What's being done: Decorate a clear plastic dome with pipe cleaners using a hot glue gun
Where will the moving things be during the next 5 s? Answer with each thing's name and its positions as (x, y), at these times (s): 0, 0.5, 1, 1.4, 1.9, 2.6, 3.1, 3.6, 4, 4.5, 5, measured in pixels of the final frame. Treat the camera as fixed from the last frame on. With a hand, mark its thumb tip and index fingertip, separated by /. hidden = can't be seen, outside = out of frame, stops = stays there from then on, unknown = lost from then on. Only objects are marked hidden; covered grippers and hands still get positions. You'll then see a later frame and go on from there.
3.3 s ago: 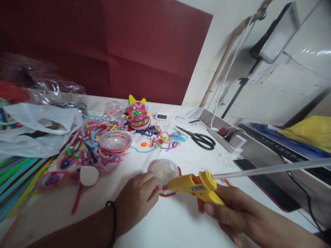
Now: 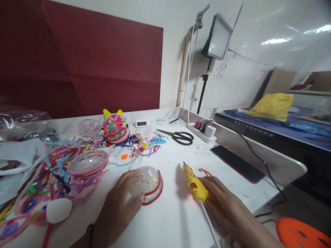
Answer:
clear plastic dome with red trim: (147, 184) (146, 185) (144, 187) (144, 187) (144, 187) (141, 188) (138, 188) (144, 187) stops
yellow hot glue gun: (195, 185) (185, 183) (196, 186) stops
right hand: (204, 197)/(194, 181) (194, 189)/(185, 179) (153, 188)/(146, 177) (154, 190)/(147, 177) (154, 192)/(147, 176) (148, 190)/(140, 187) (143, 192)/(144, 195) (162, 180)/(158, 184) (161, 189)/(152, 181) (154, 189)/(150, 181) (149, 198)/(151, 207)

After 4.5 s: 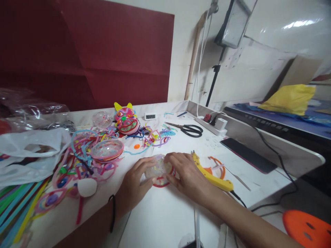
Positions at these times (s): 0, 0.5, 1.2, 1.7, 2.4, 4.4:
left hand: (151, 176)/(157, 164) (150, 178)/(157, 166) (151, 179)/(157, 167) (151, 178)/(158, 167) (154, 178)/(159, 166) (164, 171)/(157, 148)
right hand: (168, 173)/(164, 166) (165, 179)/(167, 187) (163, 179)/(163, 187) (160, 179)/(163, 189) (169, 185)/(169, 197) unknown

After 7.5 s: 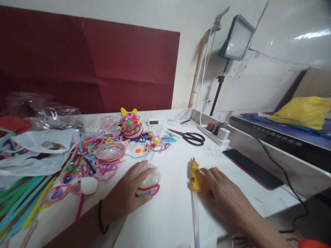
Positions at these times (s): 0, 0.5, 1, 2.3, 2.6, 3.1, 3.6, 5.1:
clear plastic dome with red trim: (148, 180) (144, 179) (146, 176) stops
yellow hot glue gun: (198, 179) (220, 177) (190, 189) (178, 181) (177, 180) (175, 179) stops
left hand: (147, 194)/(154, 170) (144, 194)/(151, 172) (145, 182)/(149, 186) (144, 183)/(148, 186) stops
right hand: (213, 188)/(200, 177) (211, 191)/(205, 181) (187, 198)/(183, 211) (175, 188)/(176, 204) (173, 191)/(177, 204) (171, 185)/(176, 201) stops

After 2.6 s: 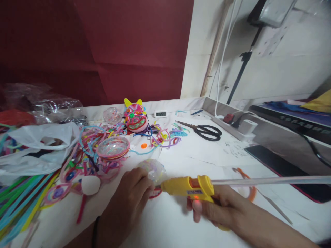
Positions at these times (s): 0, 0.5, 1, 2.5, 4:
yellow hot glue gun: (192, 189) (190, 188) (192, 187) (188, 186) (203, 205)
left hand: (150, 186)/(155, 192) (150, 186)/(153, 192) (151, 185)/(154, 191) (150, 184)/(153, 192) (148, 181)/(153, 169)
right hand: (188, 205)/(192, 219) (185, 199)/(192, 216) (188, 198)/(193, 213) (186, 198)/(192, 211) (202, 231)/(197, 217)

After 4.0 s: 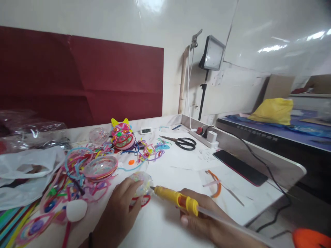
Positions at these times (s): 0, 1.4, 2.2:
yellow hot glue gun: (180, 200) (194, 184) (194, 184)
right hand: (180, 220)/(178, 214) (165, 196)/(156, 184) (152, 193)/(148, 183)

